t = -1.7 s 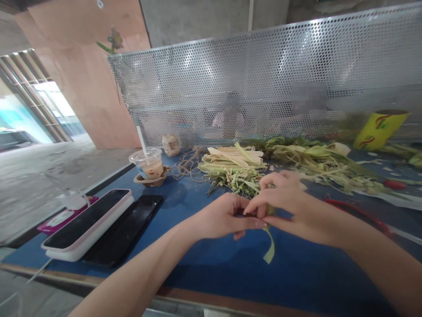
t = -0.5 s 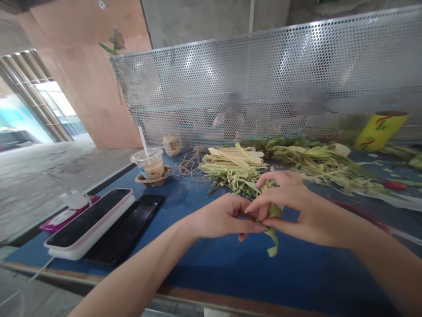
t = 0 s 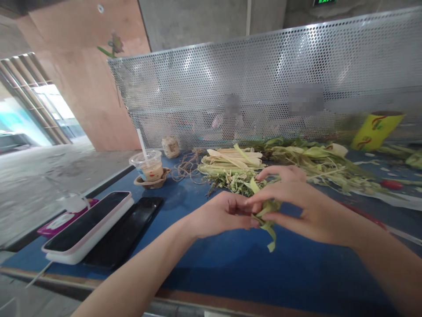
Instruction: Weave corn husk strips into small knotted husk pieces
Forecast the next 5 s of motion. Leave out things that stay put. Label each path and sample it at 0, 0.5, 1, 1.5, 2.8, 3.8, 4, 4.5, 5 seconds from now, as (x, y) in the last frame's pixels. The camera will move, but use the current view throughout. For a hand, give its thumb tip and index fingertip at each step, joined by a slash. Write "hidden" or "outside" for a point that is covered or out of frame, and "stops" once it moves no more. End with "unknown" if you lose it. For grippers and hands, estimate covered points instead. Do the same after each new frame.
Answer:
knotted green corn husk piece: (264, 214) (263, 207) (261, 202) (258, 188) (266, 209) (256, 203) (256, 195) (248, 200) (247, 198)
left hand: (262, 227)/(264, 224) (259, 219)/(264, 207) (252, 208)/(254, 188) (251, 208)/(238, 168) (273, 242)/(269, 250) (253, 215)/(251, 239) (254, 211)/(252, 238) (259, 215)/(249, 224) (259, 224)/(253, 228)
right hand: (265, 213)/(249, 207) (273, 198)/(261, 169) (272, 202)/(269, 198) (255, 196)/(256, 197) (263, 173)/(257, 180) (248, 210)/(247, 206) (254, 193)/(256, 196) (249, 205)/(244, 198) (249, 196)/(244, 197)

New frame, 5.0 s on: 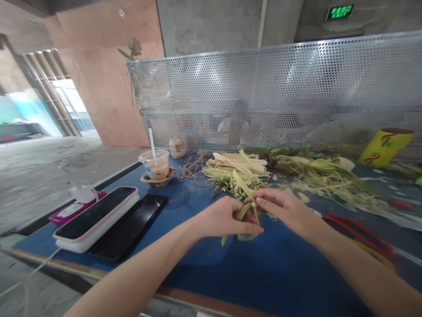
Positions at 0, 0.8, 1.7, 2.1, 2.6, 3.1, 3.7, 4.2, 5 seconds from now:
left hand: (263, 231)/(256, 234) (258, 214)/(255, 206) (253, 218)/(244, 196) (251, 216)/(238, 194) (245, 207)/(241, 183) (245, 206)/(245, 205) (261, 227)/(252, 205) (267, 211)/(264, 208) (254, 199)/(256, 202)
right hand: (254, 202)/(248, 202) (258, 206)/(251, 180) (250, 204)/(247, 200) (246, 189)/(253, 202) (245, 202)/(245, 199) (251, 203)/(250, 207) (255, 195)/(260, 213) (261, 194)/(258, 184) (263, 202)/(256, 189)

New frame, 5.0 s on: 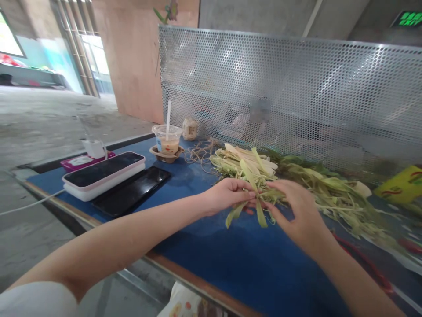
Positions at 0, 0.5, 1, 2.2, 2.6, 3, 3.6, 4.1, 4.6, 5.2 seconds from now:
knotted green corn husk piece: (256, 195) (254, 196) (256, 205) (259, 208) (259, 210) (263, 207) (263, 209) (263, 211) (265, 223) (269, 231)
left hand: (261, 196)/(261, 200) (262, 189)/(261, 193) (262, 191)/(254, 188) (261, 209)/(257, 202) (258, 221)/(257, 220) (265, 216)/(271, 216) (267, 204)/(267, 212) (272, 220)/(276, 224) (271, 237)/(272, 241) (266, 229)/(272, 241)
right hand: (268, 202)/(265, 187) (274, 213)/(255, 210) (265, 218)/(253, 214) (280, 218)/(262, 216) (263, 206)/(268, 210) (268, 201)/(276, 191) (277, 209)/(270, 208) (273, 211)/(267, 213) (271, 216)/(252, 216) (276, 227)/(263, 226)

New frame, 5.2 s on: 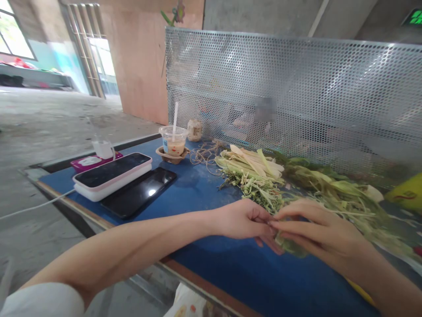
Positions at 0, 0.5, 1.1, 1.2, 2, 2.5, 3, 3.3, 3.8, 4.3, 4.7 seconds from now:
knotted green corn husk piece: (280, 236) (277, 232) (276, 224) (275, 222) (275, 215) (274, 215) (271, 210) (271, 217) (270, 224) (272, 202) (274, 202)
left hand: (277, 234)/(284, 247) (276, 230)/(283, 244) (277, 227)/(281, 234) (276, 224)/(277, 229) (273, 215)/(271, 215) (272, 212)/(269, 213) (270, 211)/(269, 215) (269, 216)/(266, 220) (269, 220)/(268, 223) (269, 195)/(268, 201) (273, 198)/(275, 202)
right hand: (287, 232)/(274, 231) (283, 227)/(266, 221) (282, 226)/(265, 210) (282, 224)/(268, 209) (282, 220)/(272, 208) (279, 219)/(272, 208) (286, 226)/(272, 222) (291, 226)/(273, 217) (282, 230)/(271, 233) (273, 230)/(276, 235) (265, 214)/(268, 233)

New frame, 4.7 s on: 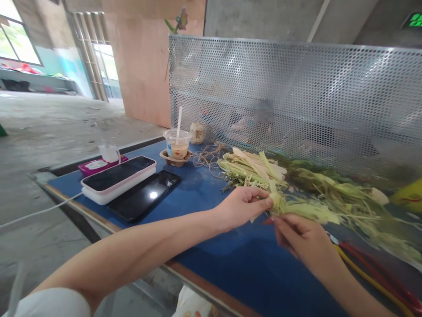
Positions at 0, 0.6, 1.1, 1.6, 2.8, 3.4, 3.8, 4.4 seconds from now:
knotted green corn husk piece: (278, 205) (273, 200) (266, 196) (275, 206) (281, 215) (277, 212) (266, 227) (281, 211)
left hand: (278, 202)/(280, 205) (273, 195)/(278, 199) (280, 202)/(267, 191) (275, 213)/(278, 202) (275, 208)/(282, 205) (276, 202)/(273, 182) (275, 207)/(272, 170) (276, 216)/(270, 222)
right hand: (270, 217)/(273, 237) (274, 220)/(278, 245) (272, 227)/(277, 254) (276, 212)/(276, 201) (278, 211)/(277, 210) (270, 218)/(269, 222) (258, 228)/(254, 229) (278, 210)/(280, 206)

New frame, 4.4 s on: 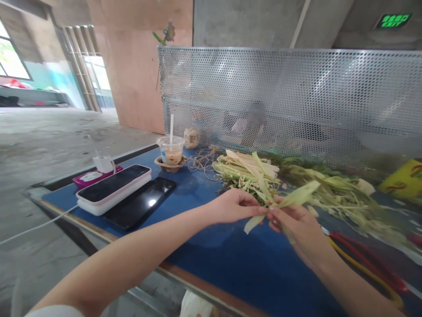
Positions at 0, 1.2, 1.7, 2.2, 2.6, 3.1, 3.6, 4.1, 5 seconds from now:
knotted green corn husk piece: (271, 207) (268, 210) (263, 203) (257, 191) (263, 207) (265, 217) (263, 217) (266, 213) (264, 208)
left hand: (267, 212)/(263, 219) (262, 193)/(261, 200) (275, 213)/(270, 213) (264, 194)/(259, 199) (273, 220)/(264, 185) (272, 235)/(250, 180) (266, 226)/(243, 177) (271, 230)/(253, 184) (261, 203)/(265, 196)
right hand: (268, 207)/(271, 202) (267, 206)/(270, 220) (270, 203)/(272, 193) (275, 202)/(275, 196) (278, 221)/(265, 203) (279, 224)/(262, 213) (260, 218)/(261, 215) (263, 209)/(264, 215) (267, 204)/(267, 222)

